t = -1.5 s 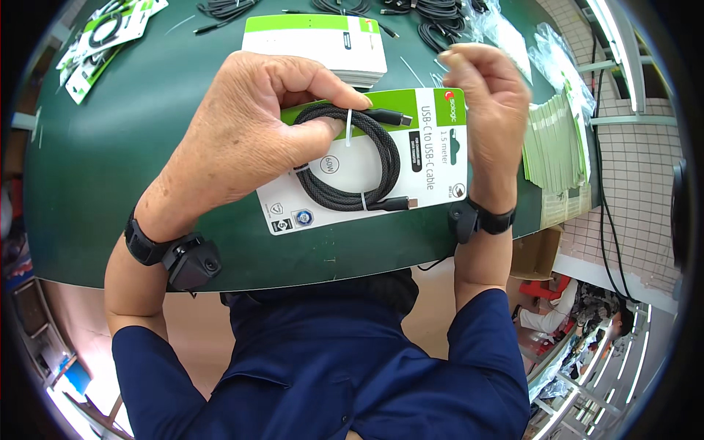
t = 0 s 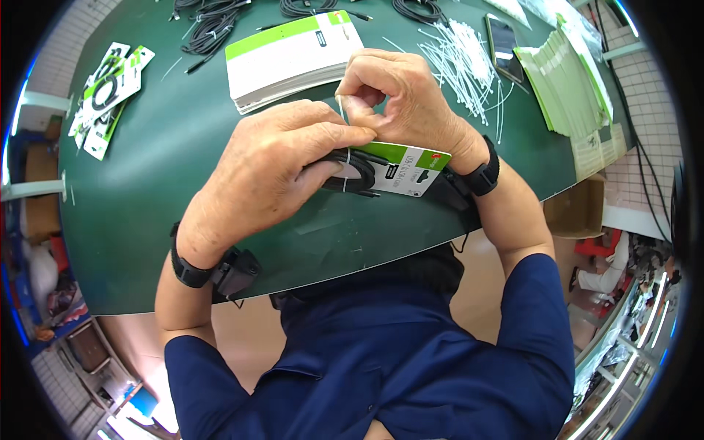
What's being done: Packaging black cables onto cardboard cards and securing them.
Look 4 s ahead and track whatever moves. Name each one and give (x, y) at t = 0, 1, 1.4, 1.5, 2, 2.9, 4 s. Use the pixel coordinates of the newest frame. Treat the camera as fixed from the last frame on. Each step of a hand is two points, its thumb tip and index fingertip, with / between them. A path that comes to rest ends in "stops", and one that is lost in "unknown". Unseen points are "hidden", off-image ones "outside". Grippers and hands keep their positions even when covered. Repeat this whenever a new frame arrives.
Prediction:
green and white card with coiled black cable: (372, 168) (302, 62) (310, 63) (312, 65) (304, 78) (302, 81) (306, 88)
left hand: (331, 165)/(367, 133) (274, 80)/(260, 40) (286, 81)/(277, 52) (288, 83)/(280, 55) (310, 93)/(302, 49) (305, 87)/(307, 55) (313, 98)/(304, 79)
right hand: (351, 96)/(357, 93) (387, 40)/(371, 32) (342, 69)/(328, 69) (347, 63)/(332, 68) (343, 79)/(322, 79) (330, 97)/(311, 79) (334, 91)/(317, 86)

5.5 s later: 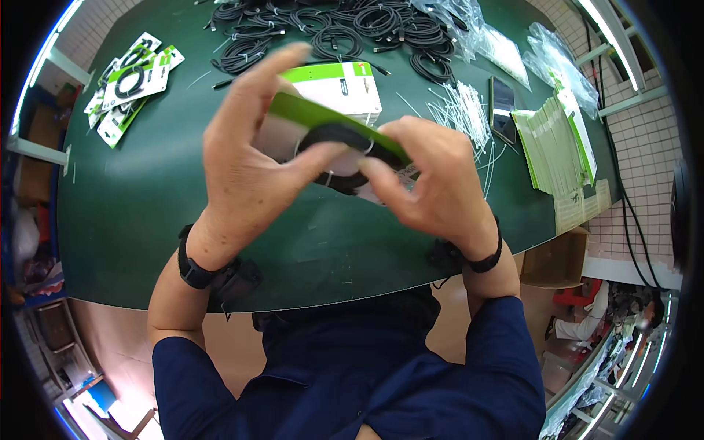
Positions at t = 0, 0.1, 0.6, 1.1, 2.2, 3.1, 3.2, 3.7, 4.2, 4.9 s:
green and white card with coiled black cable: (336, 148) (342, 125) (333, 127) (335, 134) (342, 144) (338, 143) (337, 143) (332, 144) (336, 129) (324, 164)
left hand: (327, 140)/(309, 63) (326, 124)/(287, 45) (328, 137)/(326, 120) (329, 137)/(329, 113) (342, 147)/(337, 120) (338, 149)/(336, 116) (338, 149)/(337, 116) (337, 149)/(337, 124) (324, 138)/(324, 116) (306, 155)/(309, 148)
right hand: (381, 157)/(382, 136) (383, 145)/(386, 131) (370, 130)/(382, 107) (367, 132)/(377, 112) (358, 137)/(355, 119) (357, 140)/(354, 120) (356, 140)/(352, 121) (341, 148)/(324, 145) (431, 95)/(429, 88) (384, 119)/(387, 115)

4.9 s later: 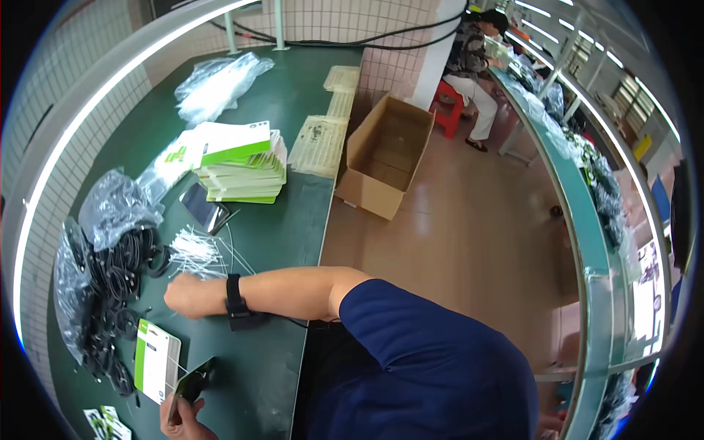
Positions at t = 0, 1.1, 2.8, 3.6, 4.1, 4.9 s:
green and white card with coiled black cable: (191, 387) (175, 392) (132, 356) (152, 380) (153, 384) (147, 388)
white zip tie: hidden hidden hidden (154, 343) (177, 375) (177, 377)
left hand: (180, 397)/(180, 390) (175, 404)/(171, 401) (150, 394)/(134, 375) (163, 384)/(153, 389) (173, 382)/(158, 391) (166, 387)/(156, 396)
right hand: (190, 309)/(188, 305) (146, 296)/(141, 296) (130, 321)/(134, 318) (156, 349)/(145, 347) (175, 381)/(163, 379) (177, 384)/(166, 383)

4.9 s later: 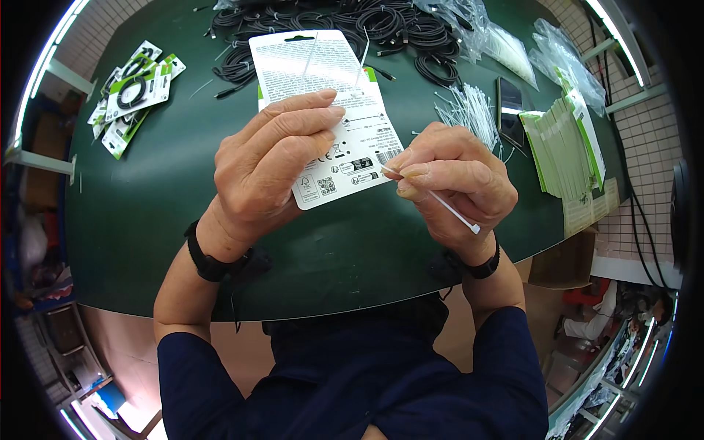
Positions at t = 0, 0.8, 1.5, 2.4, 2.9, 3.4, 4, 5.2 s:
green and white card with coiled black cable: (323, 119) (328, 126) (331, 131) (327, 132) (343, 146) (403, 210) (346, 170) (345, 155)
white zip tie: (430, 194) (413, 209) (420, 196) (406, 206) (398, 179) (415, 170) (345, 139) (348, 181)
left hand: (344, 152)/(324, 142) (349, 158)/(331, 146) (353, 162)/(334, 150) (353, 167)/(329, 156) (366, 182)/(358, 168) (390, 211)/(387, 201) (321, 118)/(338, 109) (331, 138)/(331, 107)
right hand: (394, 185)/(409, 175) (382, 198)/(396, 184) (385, 188)/(399, 174) (374, 191)/(388, 181) (380, 180)/(382, 169) (405, 200)/(401, 194) (403, 137)/(413, 114) (352, 201)/(354, 205)

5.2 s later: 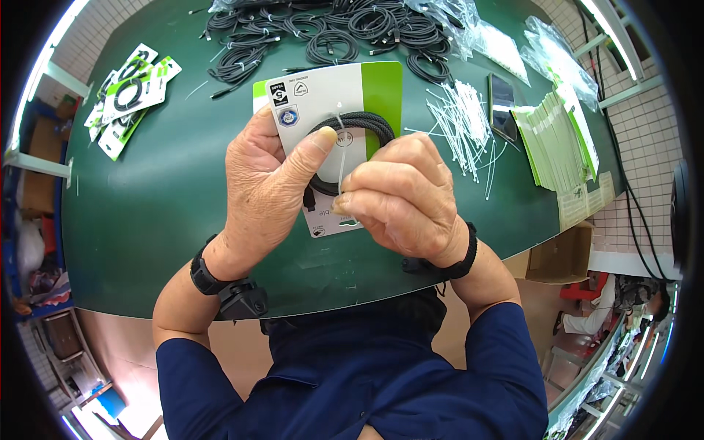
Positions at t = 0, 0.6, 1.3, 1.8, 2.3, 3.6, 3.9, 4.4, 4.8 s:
green and white card with coiled black cable: (339, 148) (338, 152) (355, 166) (355, 167) (356, 168) (356, 169) (356, 169) (349, 167) (368, 186)
white zip tie: (342, 174) (336, 185) (372, 169) (392, 132) (380, 157) (385, 163) (380, 164) (365, 155) (373, 182)
left hand: (325, 132)/(324, 102) (328, 136)/(328, 104) (347, 151)/(347, 116) unknown
right hand: (347, 194)/(348, 197) (338, 215)/(338, 218) (361, 182)/(379, 173) (384, 134)/(392, 122) (375, 164)/(381, 160) (382, 155)/(383, 153) (376, 146)/(380, 139) (401, 120)/(404, 111) (387, 132)/(374, 136)

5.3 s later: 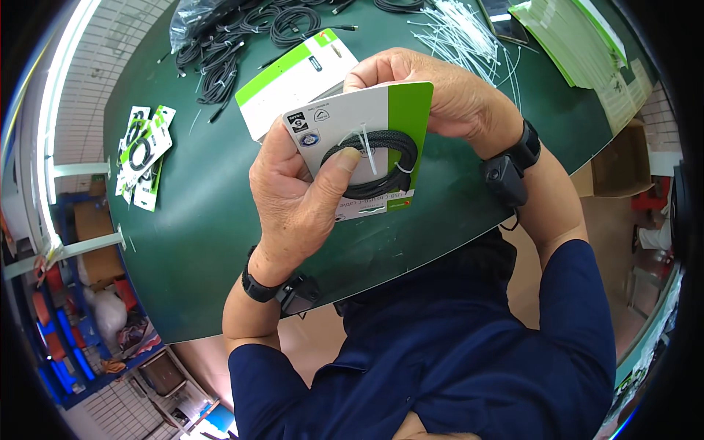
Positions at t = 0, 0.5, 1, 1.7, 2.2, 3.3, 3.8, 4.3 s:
green and white card with coiled black cable: (363, 154) (360, 154) (349, 158) (336, 104) (334, 105) (326, 118) stops
white zip tie: (368, 150) (363, 136) (347, 123) (315, 60) (317, 61) (305, 73) (311, 72) (317, 75)
left hand: (351, 154)/(328, 104) (349, 153)/(324, 101) (350, 144)/(318, 104) (336, 114)/(314, 78) (347, 130)/(335, 97) (273, 95)/(304, 79) (295, 96)/(305, 80) (301, 102)/(304, 82)
right hand: (358, 106)/(361, 111) (336, 82)/(369, 78) (353, 59)/(357, 49) (344, 57)/(331, 68) (349, 54)/(325, 65) (339, 76)/(318, 80) (352, 51)/(340, 48) (345, 79)/(351, 57)

